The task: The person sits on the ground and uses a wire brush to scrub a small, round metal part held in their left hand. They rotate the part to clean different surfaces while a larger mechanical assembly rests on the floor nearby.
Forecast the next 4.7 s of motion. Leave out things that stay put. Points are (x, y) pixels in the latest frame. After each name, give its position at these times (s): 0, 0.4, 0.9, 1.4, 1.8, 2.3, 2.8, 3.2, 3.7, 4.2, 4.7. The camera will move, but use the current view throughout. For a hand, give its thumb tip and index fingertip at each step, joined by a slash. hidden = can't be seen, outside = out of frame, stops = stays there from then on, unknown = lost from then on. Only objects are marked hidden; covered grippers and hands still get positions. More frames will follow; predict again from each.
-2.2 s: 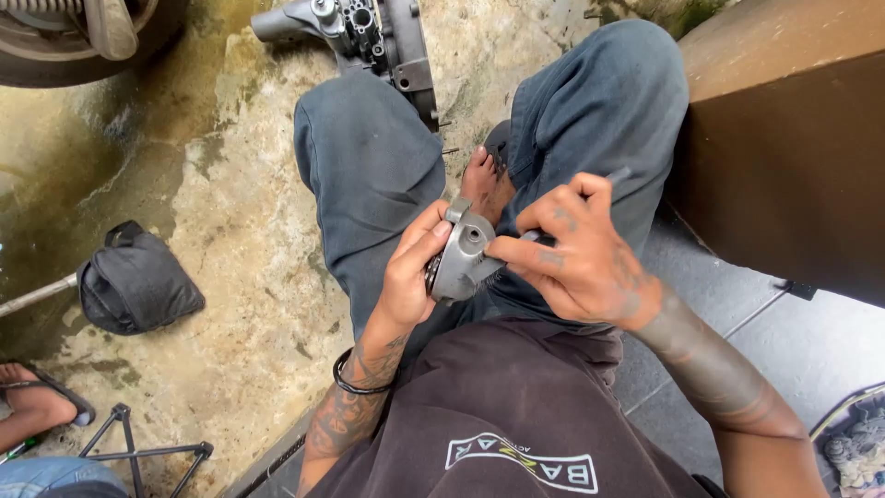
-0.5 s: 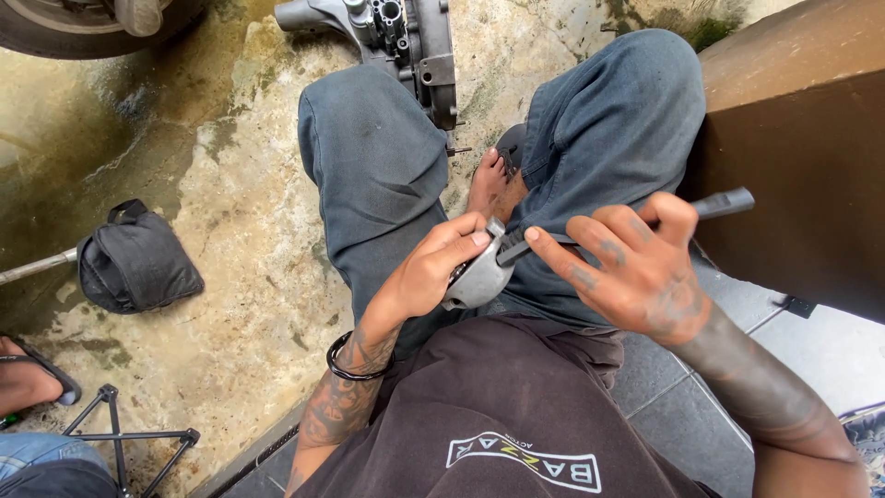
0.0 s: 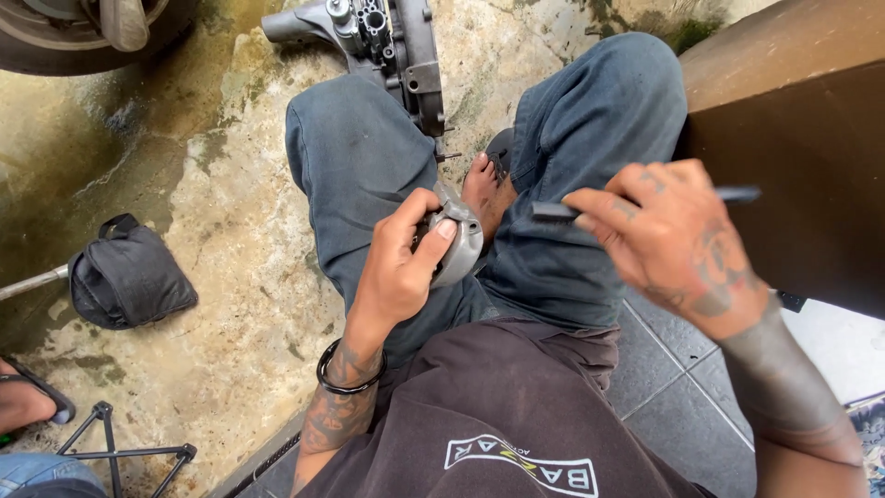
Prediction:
small round metal cover: (455, 241) (461, 236) (471, 243) (469, 268) (476, 275) (502, 297) (494, 271) (500, 269) (497, 283) (489, 257) (474, 240)
black wire brush: (643, 203) (594, 238) (546, 265) (611, 216) (610, 205) (600, 237) (623, 221) (646, 214) (629, 230) (633, 206) (564, 229)
left hand: (450, 221)/(439, 236) (460, 228)/(448, 230) (486, 266)/(465, 242) (463, 240)/(454, 259) (476, 242)/(460, 260) (518, 273)/(501, 282) (502, 244)/(485, 252) (507, 238)/(489, 253) (511, 253)/(488, 268) (486, 224)/(474, 243) (461, 202)/(492, 170)
right hand: (581, 224)/(572, 196) (531, 235)/(534, 219) (540, 251)/(515, 266) (552, 241)/(543, 223) (536, 230)/(530, 224) (561, 288)/(544, 276) (552, 245)/(552, 233) (569, 237)/(565, 224) (566, 266)/(555, 257) (557, 225)/(558, 208) (539, 251)/(525, 234)

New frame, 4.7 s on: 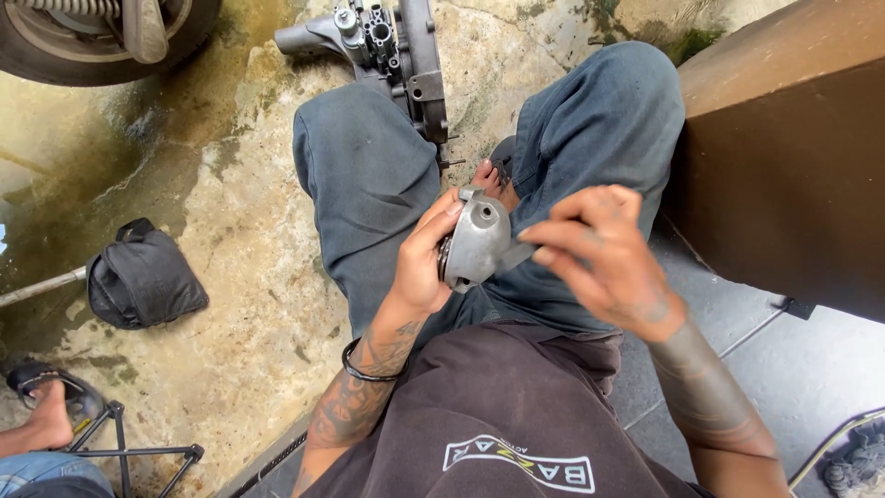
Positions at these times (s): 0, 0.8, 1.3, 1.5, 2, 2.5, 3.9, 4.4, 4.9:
small round metal cover: (474, 242) (499, 244) (460, 247) (428, 233) (421, 70) (402, 36) (426, 43) (416, 30) outside
black wire brush: (561, 231) (572, 244) (519, 218) (506, 170) outside outside outside outside outside
left hand: (462, 205)/(492, 175) (478, 208)/(481, 165) (437, 215)/(468, 207) (412, 177)/(453, 172) outside/(429, 11) outside outside outside/(411, 10) outside
right hand: (537, 252)/(524, 237) (539, 272)/(539, 247) (481, 253)/(487, 225) (453, 213)/(463, 189) (441, 42)/(461, 9) outside/(440, 0) outside outside outside

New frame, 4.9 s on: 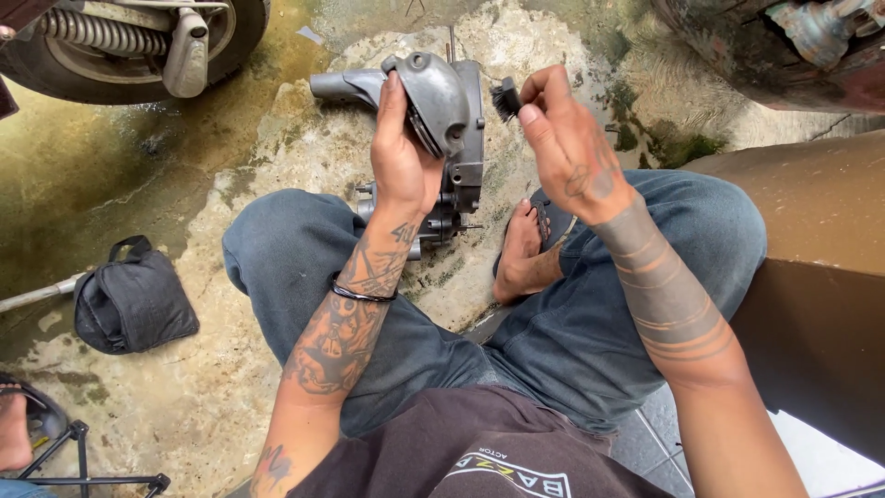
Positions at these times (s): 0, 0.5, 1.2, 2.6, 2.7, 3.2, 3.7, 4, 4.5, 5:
small round metal cover: (433, 102) (416, 91) (413, 105) (414, 105) (410, 101) (429, 120) (429, 117) stops
black wire brush: (531, 107) (514, 136) (515, 160) (517, 185) (511, 181) (574, 111) (519, 160) (566, 137) (558, 117) (549, 130)
left hand: (391, 85)/(415, 60) (385, 88)/(391, 62) (380, 110)/(370, 89) (407, 121)/(372, 82) (387, 113)/(369, 73) (386, 84)/(435, 74) (384, 95)/(390, 74) (401, 80)/(438, 78) (399, 85)/(428, 76) (396, 76)/(432, 80)
right hand: (525, 111)/(523, 110) (493, 139)/(502, 130) (486, 154)/(490, 152) (491, 148)/(486, 158) (487, 157)/(483, 157) (510, 131)/(520, 114) (484, 161)/(490, 149) (518, 161)/(517, 144) (504, 145)/(507, 126) (494, 162)/(493, 149)

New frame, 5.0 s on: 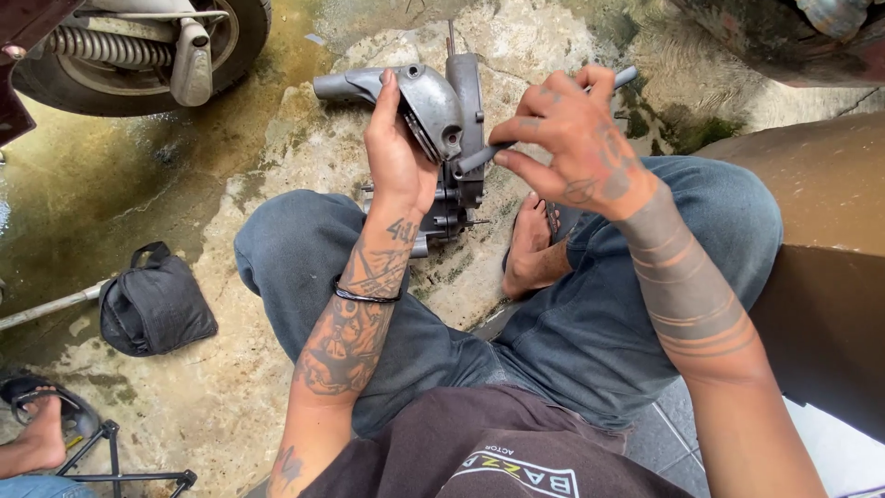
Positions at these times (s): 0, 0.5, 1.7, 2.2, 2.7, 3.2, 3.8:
small round metal cover: (431, 111) (431, 108) (429, 121) (452, 136) (454, 139) (461, 148) (481, 173)
black wire brush: (546, 120) (545, 108) (545, 111) (556, 100) (544, 117) (555, 116) (570, 97)
left hand: (389, 74)/(427, 76) (385, 77)/(393, 57) (389, 78)/(422, 78) (415, 85)/(457, 91) (426, 91)/(451, 97) (427, 97)/(474, 99) (462, 131)/(474, 114)
right hand: (491, 157)/(490, 143) (484, 135)/(488, 118) (494, 151)/(494, 120) (506, 134)/(511, 109) (498, 157)/(499, 127) (505, 159)/(506, 128) (524, 127)/(523, 106)

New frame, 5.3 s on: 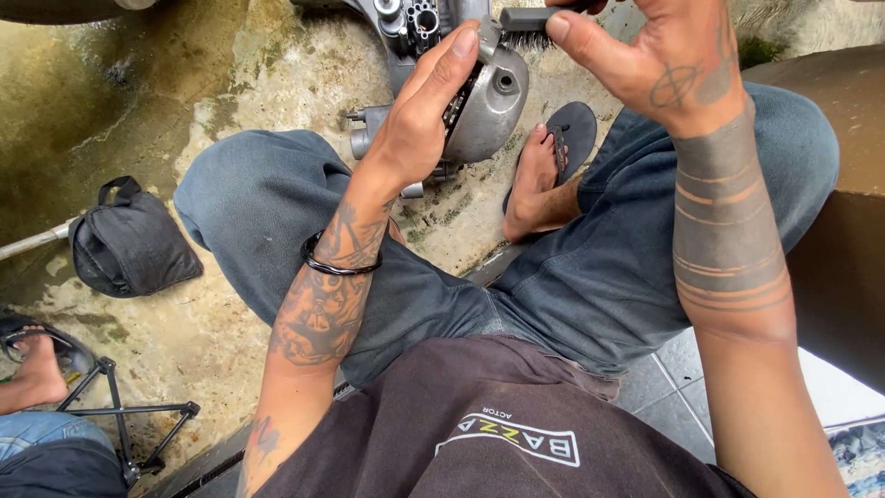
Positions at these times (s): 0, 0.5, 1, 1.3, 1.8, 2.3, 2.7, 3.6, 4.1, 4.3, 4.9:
small round metal cover: (487, 102) (484, 103) (485, 102) (483, 111) (481, 142) (492, 258) (492, 264) (482, 266) stops
black wire brush: hidden hidden (587, 11) (583, 27) (595, 36) (582, 175) (568, 191) (557, 190) (533, 196) (534, 198) (545, 177)
left hand: (462, 43)/(471, 19) (460, 45)/(471, 24) (462, 45)/(472, 26) (465, 51)/(474, 30) (458, 92)/(483, 68) (481, 213)/(494, 204) (479, 224)/(528, 219) (454, 223)/(488, 204) (456, 231)/(505, 235) (459, 235)/(501, 249) (454, 227)/(505, 237)

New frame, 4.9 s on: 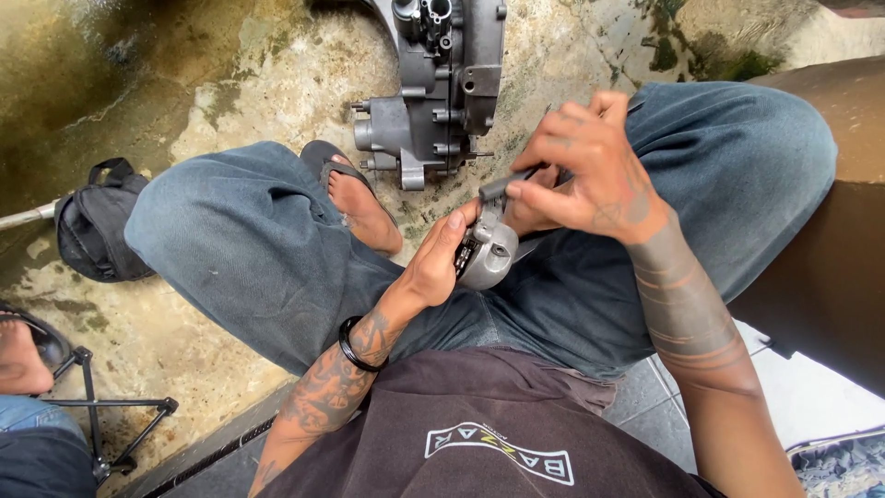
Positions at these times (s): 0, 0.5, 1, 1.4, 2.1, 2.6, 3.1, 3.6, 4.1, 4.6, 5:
small round metal cover: (487, 253) (486, 250) (485, 250) (485, 251) (485, 255) (486, 252) (486, 255) (487, 254) (487, 254) (488, 261) (491, 296)
black wire brush: (556, 159) (557, 154) (554, 160) (545, 174) (540, 185) (541, 183) (542, 187) (545, 182) (549, 179) (561, 178) (557, 227)
left hand: (462, 206)/(512, 221) (456, 208)/(500, 191) (452, 203)/(509, 202) (452, 207)/(505, 203) (454, 211)/(503, 226) (459, 209)/(509, 217) (458, 209)/(508, 225) (459, 207)/(509, 221) (460, 203)/(502, 234) (465, 212)/(507, 240) (470, 256)/(498, 284)
right hand: (504, 197)/(512, 181) (501, 197)/(517, 178) (499, 201)/(514, 182) (498, 203)/(510, 184) (499, 212)/(512, 196) (500, 210)/(512, 195) (502, 214)/(514, 200) (502, 209)/(515, 196) (504, 209)/(517, 195) (511, 214)/(523, 198) (516, 266)/(527, 248)

